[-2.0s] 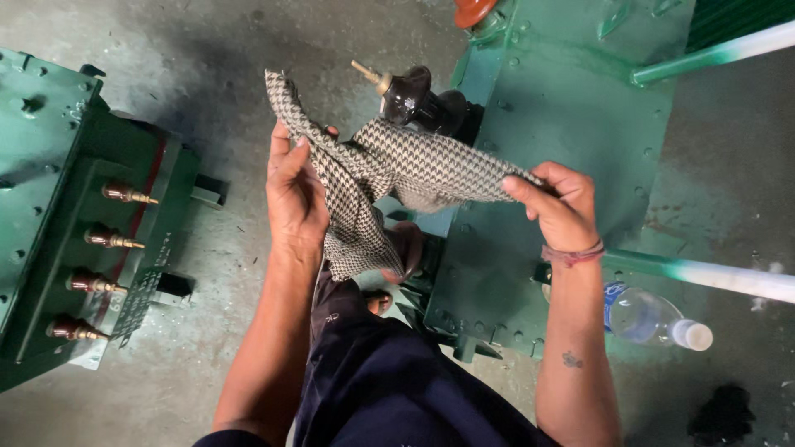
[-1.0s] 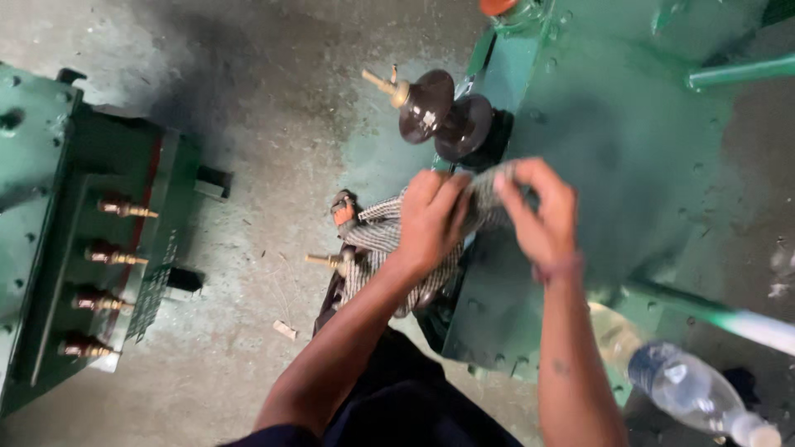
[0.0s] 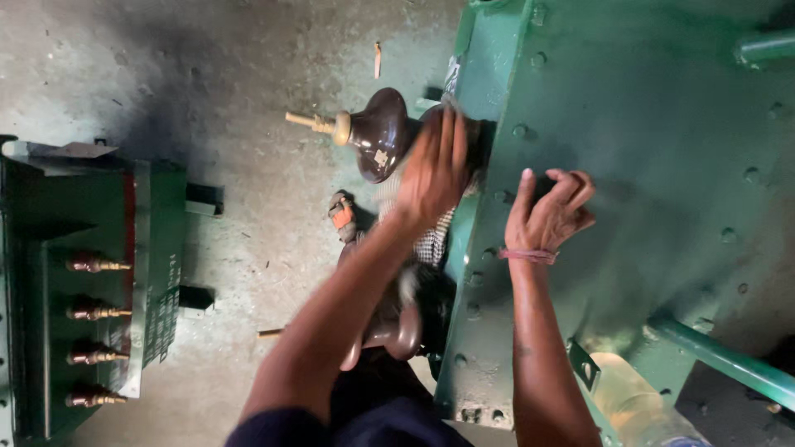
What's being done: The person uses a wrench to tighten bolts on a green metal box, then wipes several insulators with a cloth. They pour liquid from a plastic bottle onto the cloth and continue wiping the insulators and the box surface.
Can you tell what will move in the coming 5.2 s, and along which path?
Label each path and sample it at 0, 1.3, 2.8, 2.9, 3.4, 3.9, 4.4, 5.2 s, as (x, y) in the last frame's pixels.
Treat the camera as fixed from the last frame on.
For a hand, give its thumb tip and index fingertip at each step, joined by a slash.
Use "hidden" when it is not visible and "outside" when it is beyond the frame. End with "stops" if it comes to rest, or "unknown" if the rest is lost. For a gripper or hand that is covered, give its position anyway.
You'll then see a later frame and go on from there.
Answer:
black and white checkered cloth: (429, 233) (373, 196) (399, 183) (402, 191) (395, 194) (382, 198) (413, 184) (406, 191)
left hand: (467, 149)/(457, 110) (449, 157)/(455, 111) (472, 143)/(470, 108) (472, 152)/(476, 113) (469, 158)/(475, 111) (411, 170)/(397, 141) (402, 162)/(400, 145) (453, 184)/(462, 150)

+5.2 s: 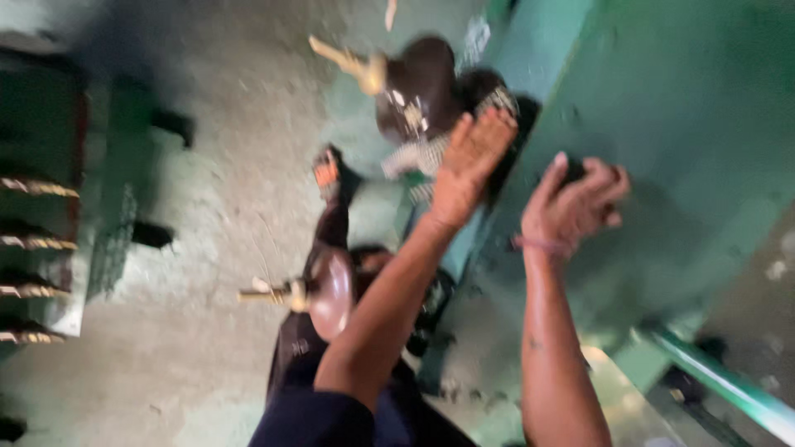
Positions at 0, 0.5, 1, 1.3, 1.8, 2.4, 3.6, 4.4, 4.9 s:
black and white checkered cloth: (425, 156) (402, 162) (420, 159) (416, 160) (417, 164) (420, 157) (459, 40) (468, 59) (471, 67)
left hand: (477, 158)/(497, 120) (453, 161)/(471, 128) (501, 155)/(519, 120) (509, 150)/(526, 122) (428, 182)/(432, 141) (419, 149)/(417, 131) (461, 97)/(480, 80) (484, 125)/(508, 113) (468, 129)/(487, 109)
right hand: (560, 156)/(591, 161) (559, 158)/(587, 164) (557, 155)/(586, 161) (557, 151)/(590, 157) (557, 150)/(587, 156) (556, 160)/(585, 166) (563, 194)/(591, 200) (566, 200)/(594, 208) (569, 192)/(597, 205)

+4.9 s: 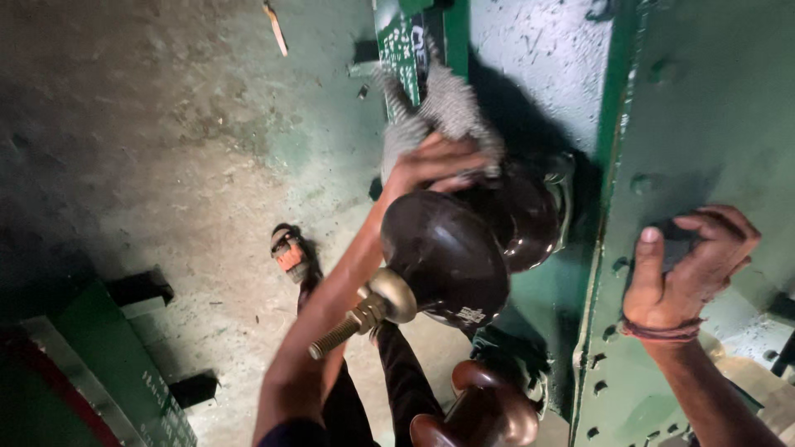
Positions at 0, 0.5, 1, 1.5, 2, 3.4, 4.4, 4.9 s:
black and white checkered cloth: (441, 118) (424, 128) (454, 200) (482, 266) (522, 301) (533, 275) (423, 388) (268, 168)
left hand: (474, 190)/(489, 163) (476, 197)/(488, 172) (448, 218)/(435, 190) (473, 244)/(460, 221) (516, 311)/(538, 288) (552, 158)/(549, 143) (333, 409)/(359, 389) (299, 150)/(302, 148)
right hand: (646, 229)/(682, 224) (647, 234)/(679, 226) (617, 221)/(653, 209) (604, 208)/(639, 197) (610, 201)/(646, 189) (626, 200)/(665, 187) (607, 214)/(645, 203) (643, 206)/(691, 202)

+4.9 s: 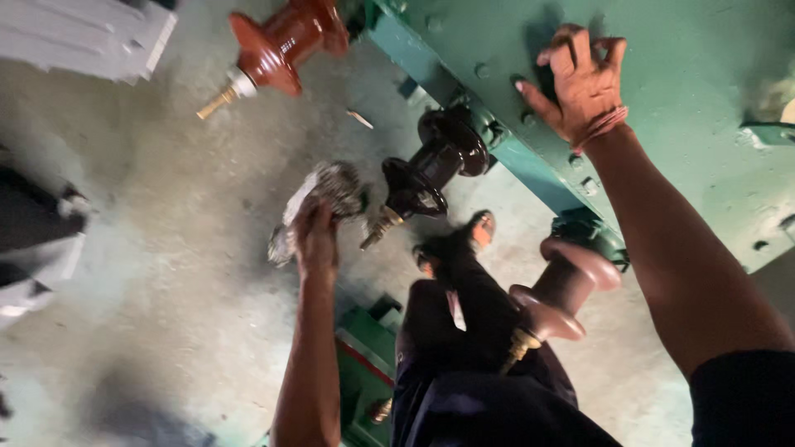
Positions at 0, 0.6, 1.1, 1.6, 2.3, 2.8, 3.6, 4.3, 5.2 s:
black and white checkered cloth: (320, 201) (429, 129) (407, 104) (441, 110) (433, 122) (457, 240) (428, 237) (396, 247) (389, 218)
left hand: (326, 187)/(328, 186) (454, 182)/(454, 181) (435, 151)/(456, 131) (450, 165)/(481, 162) (441, 167)/(455, 163) (417, 199)/(422, 193) (432, 253)/(465, 232) (431, 228)/(438, 200) (412, 224)/(429, 207)
right hand: (507, 75)/(536, 44) (558, 285)/(598, 286) (551, 294)/(595, 313) (547, 297)/(590, 309) (549, 300)/(564, 312) (549, 290)/(561, 292) (432, 246)/(444, 233) (428, 179)/(441, 192) (476, 180)/(482, 178)

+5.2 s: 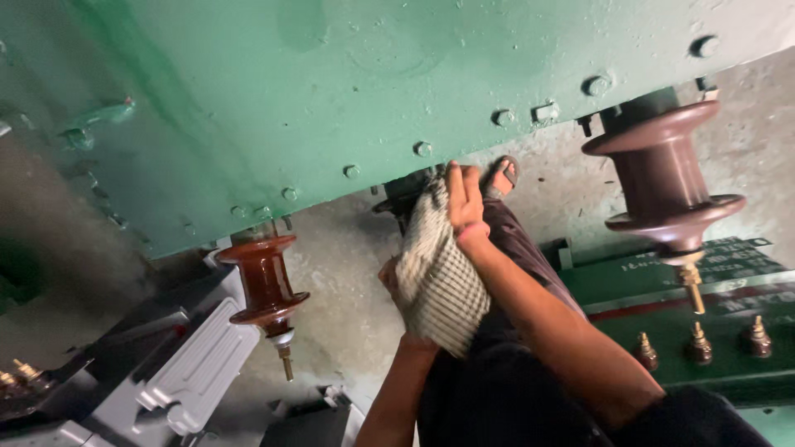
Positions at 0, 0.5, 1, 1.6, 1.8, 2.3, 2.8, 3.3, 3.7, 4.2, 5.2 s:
black and white checkered cloth: (437, 273) (493, 240) (511, 243) (510, 252) (490, 249) (482, 267) (512, 247) (481, 240) (425, 289) (378, 223) (418, 221)
left hand: (450, 273)/(444, 249) (450, 283)/(457, 260) (457, 288)/(470, 264) (461, 284)/(471, 268) (462, 278)/(466, 265) (459, 294)/(452, 262) (421, 289)/(423, 277) (398, 258)/(400, 243) (381, 324)/(373, 309) (435, 207)/(436, 173) (416, 206)/(404, 189)
right hand: (452, 165)/(455, 153) (457, 185)/(465, 169) (472, 189)/(483, 176) (478, 209)/(488, 200) (464, 207)/(473, 199) (456, 181)/(468, 171) (462, 210)/(474, 202) (449, 189)/(464, 177) (441, 207)/(463, 199) (497, 205)/(519, 204) (496, 224)/(493, 248)

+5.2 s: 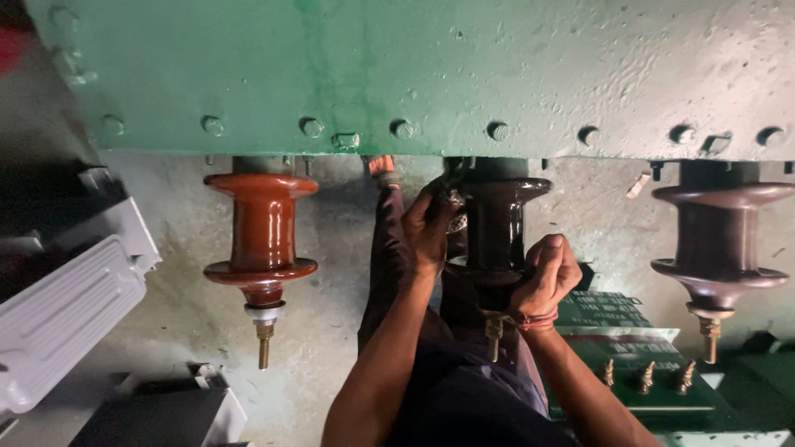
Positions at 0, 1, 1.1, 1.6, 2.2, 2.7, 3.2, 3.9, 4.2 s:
black and white checkered cloth: (453, 211) (567, 190) (576, 189) (418, 292) (533, 233) (401, 233) (430, 135) (467, 107) (434, 150)
left hand: (457, 195)/(449, 173) (529, 179)/(543, 158) (524, 173)/(537, 154) (365, 296)/(351, 274) (432, 187)/(461, 190) (465, 228)/(454, 201) (461, 221)/(458, 207) (466, 189)/(459, 188) (433, 195)/(457, 192)
right hand: (561, 240)/(535, 262) (673, 224)/(735, 219) (665, 223)/(717, 220) (642, 217)/(669, 228) (633, 232)/(656, 234) (622, 224)/(645, 233) (615, 208)/(646, 218) (607, 204)/(636, 210) (610, 207)/(635, 223)

